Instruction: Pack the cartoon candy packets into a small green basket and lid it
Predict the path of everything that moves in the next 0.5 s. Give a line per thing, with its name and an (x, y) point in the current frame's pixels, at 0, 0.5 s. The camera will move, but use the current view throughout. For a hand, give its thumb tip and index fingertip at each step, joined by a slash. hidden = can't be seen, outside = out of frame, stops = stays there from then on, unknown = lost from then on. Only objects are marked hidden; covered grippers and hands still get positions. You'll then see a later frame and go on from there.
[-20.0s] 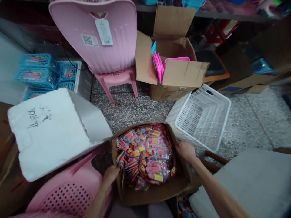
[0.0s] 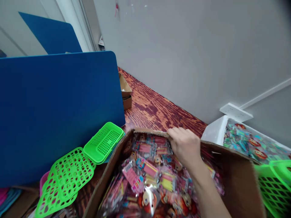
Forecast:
cardboard box of pink cartoon candy packets: (170, 182) (166, 162)
right hand: (171, 133)/(169, 138) (164, 114)/(166, 114)

